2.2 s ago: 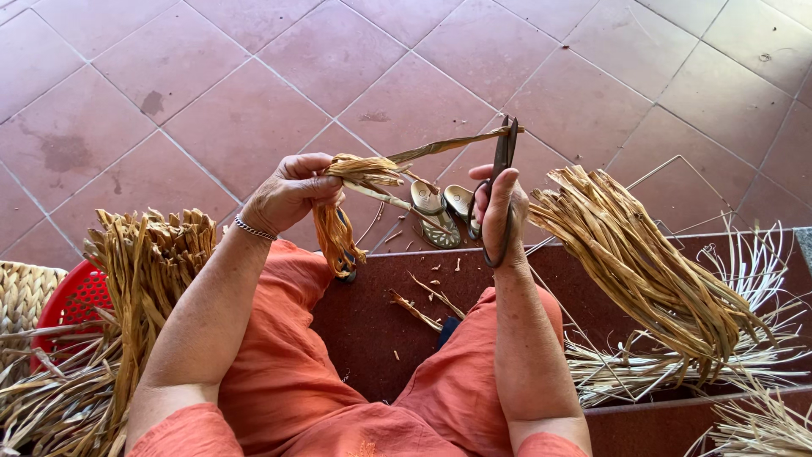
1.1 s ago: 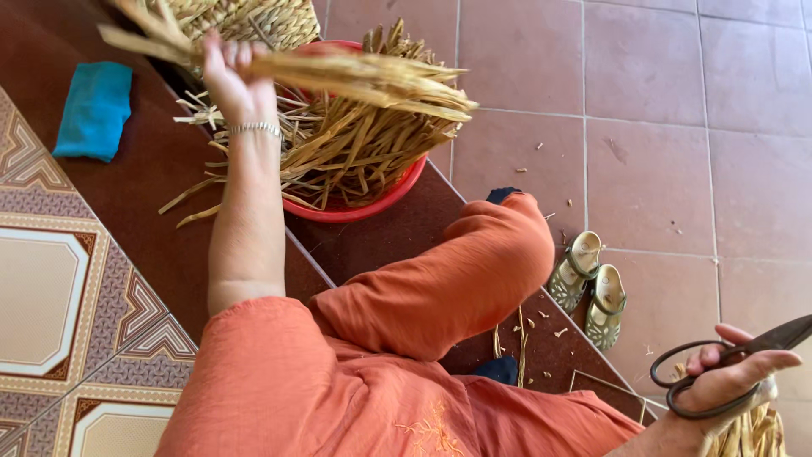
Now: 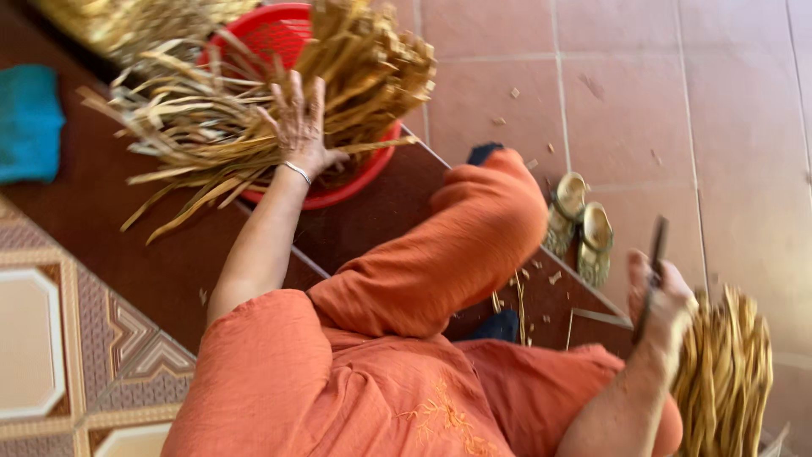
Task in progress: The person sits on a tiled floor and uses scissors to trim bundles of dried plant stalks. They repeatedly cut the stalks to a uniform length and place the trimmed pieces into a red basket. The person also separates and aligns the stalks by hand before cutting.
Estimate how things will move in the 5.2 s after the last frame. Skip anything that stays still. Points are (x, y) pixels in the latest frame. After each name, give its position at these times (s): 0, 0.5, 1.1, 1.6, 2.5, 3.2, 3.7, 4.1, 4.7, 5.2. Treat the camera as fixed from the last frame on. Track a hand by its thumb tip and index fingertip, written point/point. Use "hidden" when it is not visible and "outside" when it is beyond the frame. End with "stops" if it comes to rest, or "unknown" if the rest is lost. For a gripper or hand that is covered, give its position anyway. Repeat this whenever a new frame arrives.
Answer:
black metal scissors: (652, 277) (546, 286) (486, 269) (494, 293) stops
bundle of dried stalks: hidden hidden hidden hidden hidden hidden hidden (703, 407) (642, 344) (629, 365)
left hand: (348, 160)/(318, 74) (302, 133)/(292, 73) (616, 195)/(634, 184) (621, 235)/(628, 225) (619, 244)/(624, 236) (610, 253)/(614, 246) (606, 255)/(611, 247) (586, 279)/(587, 271) (674, 324)/(669, 331) (648, 349)/(644, 358)
right hand: (635, 257)/(643, 266) (523, 304)/(545, 290) (458, 275)/(474, 272) (647, 349)/(693, 355) (710, 382)/(729, 389) (663, 355)/(677, 349) (667, 348)/(686, 339) (705, 358)/(732, 368) (640, 357)/(656, 342) (652, 382)/(652, 374)

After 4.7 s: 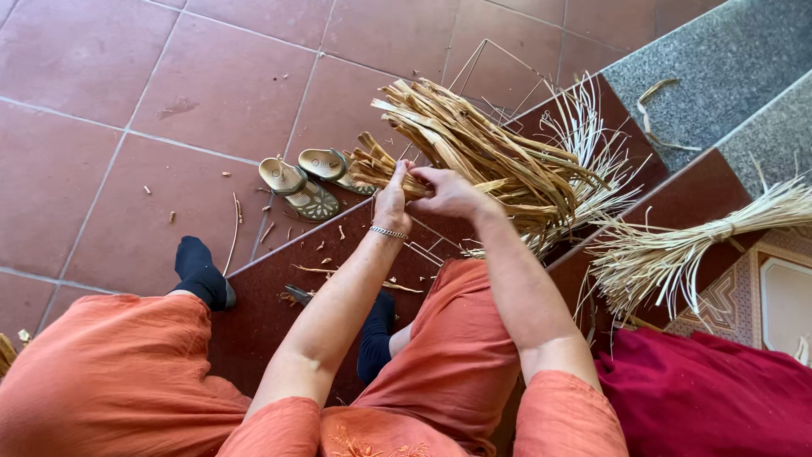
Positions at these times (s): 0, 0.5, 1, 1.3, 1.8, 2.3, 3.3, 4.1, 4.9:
bundle of dried stalks: (412, 188) (393, 236) (123, 242) (67, 168) (220, 173) (176, 171) (189, 166) (195, 163) (200, 162)
left hand: (401, 156)/(412, 158) (383, 216)/(393, 220) outside (31, 113)/(45, 114) (234, 136)/(238, 130) (182, 138)/(179, 128) (165, 128)/(175, 123) (180, 130)/(192, 132) (178, 133)/(182, 126)
right hand: (419, 198)/(415, 175) (456, 184)/(454, 179) (461, 203)/(465, 186) (446, 190)/(450, 178) (243, 164)/(231, 131) (205, 167)/(195, 162) (205, 162)/(199, 154) (214, 132)/(207, 130) (206, 145)/(203, 133)

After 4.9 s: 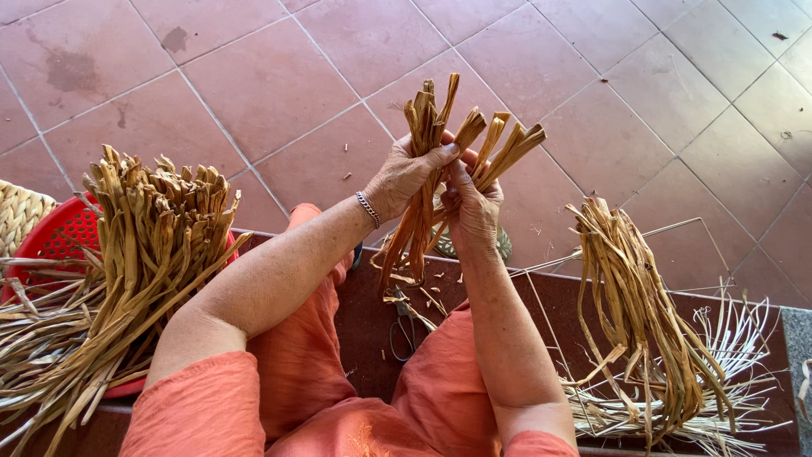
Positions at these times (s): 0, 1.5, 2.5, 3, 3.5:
bundle of dried stalks: (444, 171) (466, 180) (462, 180) (452, 178) (464, 178)
left hand: (452, 146)/(453, 141) (457, 157)/(464, 148) (443, 136)/(455, 139) (450, 145)/(462, 148) (437, 129)/(458, 127)
right hand: (459, 164)/(460, 154) (485, 158)/(483, 158) (479, 161)/(468, 161) (454, 166)/(453, 153) (463, 164)/(456, 165)

